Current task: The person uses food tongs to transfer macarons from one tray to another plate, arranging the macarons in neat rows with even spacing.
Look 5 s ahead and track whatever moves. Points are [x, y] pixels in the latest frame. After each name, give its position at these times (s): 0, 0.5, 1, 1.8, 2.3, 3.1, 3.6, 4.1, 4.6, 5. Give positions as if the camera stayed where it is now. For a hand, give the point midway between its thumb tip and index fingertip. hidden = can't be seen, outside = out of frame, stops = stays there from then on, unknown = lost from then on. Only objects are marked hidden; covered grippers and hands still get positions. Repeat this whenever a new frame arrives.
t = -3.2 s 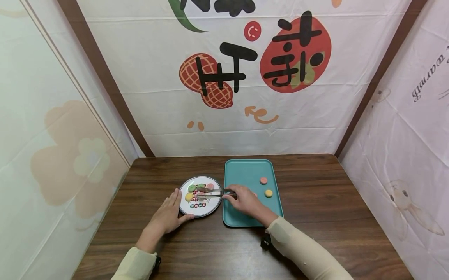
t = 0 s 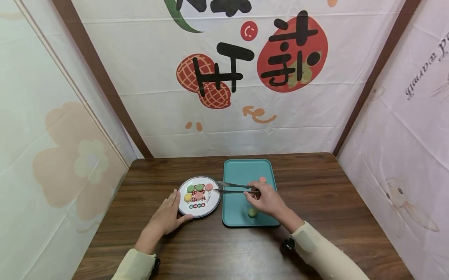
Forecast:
metal food tongs: [236, 188] [246, 186] [253, 187] [266, 192] [268, 194] [268, 194] [267, 194] [263, 192] [258, 191] [253, 190]
pink macaron: hidden [252, 195] [252, 195] [252, 195] [252, 195] [253, 193] [252, 192] [248, 190] [242, 189] [238, 189]
right hand: [235, 191] [246, 189] [253, 191] [265, 195] [267, 198] [268, 198] [267, 197] [263, 195] [257, 195] [253, 195]

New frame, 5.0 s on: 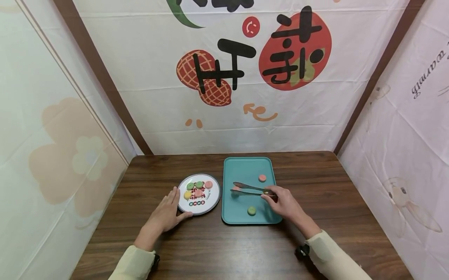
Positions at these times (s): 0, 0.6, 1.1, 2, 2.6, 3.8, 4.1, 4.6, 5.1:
metal food tongs: [253, 190] [247, 188] [240, 187] [230, 189] [228, 189] [224, 189] [224, 189] [225, 189] [232, 187]
pink macaron: [237, 188] [231, 187] [224, 187] [215, 190] [213, 191] [210, 191] stops
right hand: [253, 195] [247, 192] [240, 192] [230, 190] [227, 190] [223, 190] [223, 190] [224, 189] [229, 189]

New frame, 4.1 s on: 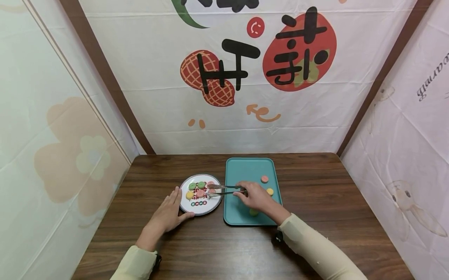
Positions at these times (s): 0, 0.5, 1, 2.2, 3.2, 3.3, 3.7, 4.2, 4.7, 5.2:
metal food tongs: [227, 190] [228, 189] [235, 188] [249, 189] [259, 194] [261, 194] [264, 198] [267, 204] [269, 208] [271, 211]
right hand: [225, 190] [227, 189] [232, 190] [248, 192] [260, 197] [261, 198] [265, 201] [269, 207] [271, 211] [273, 213]

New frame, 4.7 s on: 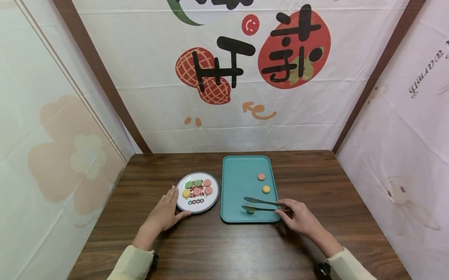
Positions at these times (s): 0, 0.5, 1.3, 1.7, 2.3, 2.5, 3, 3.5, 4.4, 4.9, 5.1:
metal food tongs: [265, 205] [268, 208] [268, 208] [266, 206] [262, 201] [260, 199] [253, 195] [246, 193] [236, 192] [229, 193] [225, 193]
green macaron: [250, 210] [250, 210] [251, 207] [249, 204] [244, 199] [242, 197] [237, 193] [230, 191] [219, 190] [212, 192] [208, 193]
right hand: [267, 208] [269, 210] [270, 210] [268, 208] [263, 204] [261, 202] [255, 199] [247, 196] [236, 194] [228, 195] [225, 195]

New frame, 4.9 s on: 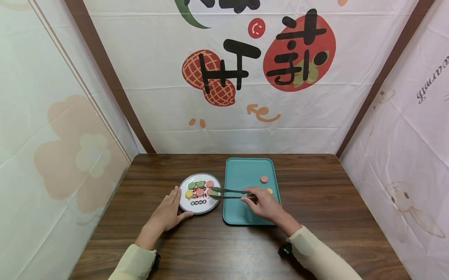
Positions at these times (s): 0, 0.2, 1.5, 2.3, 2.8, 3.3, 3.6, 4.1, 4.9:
metal food tongs: [232, 194] [229, 194] [210, 198] [205, 199] [205, 198] [205, 199] [205, 199] [210, 195] [233, 188]
green macaron: [215, 193] [211, 194] [194, 199] [189, 199] stops
right hand: [232, 196] [229, 196] [209, 200] [204, 200] [202, 200] [203, 200] [203, 201] [209, 197] [232, 192]

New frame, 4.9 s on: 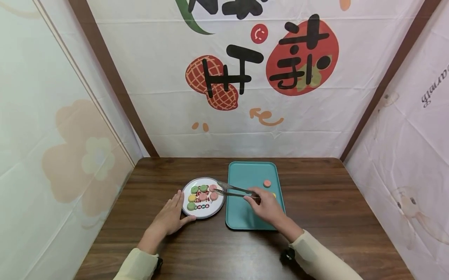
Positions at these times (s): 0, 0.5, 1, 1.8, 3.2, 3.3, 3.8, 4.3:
metal food tongs: [236, 191] [250, 190] [262, 188] [277, 186] [282, 187] stops
right hand: [236, 195] [249, 194] [261, 192] [275, 192] [280, 191] stops

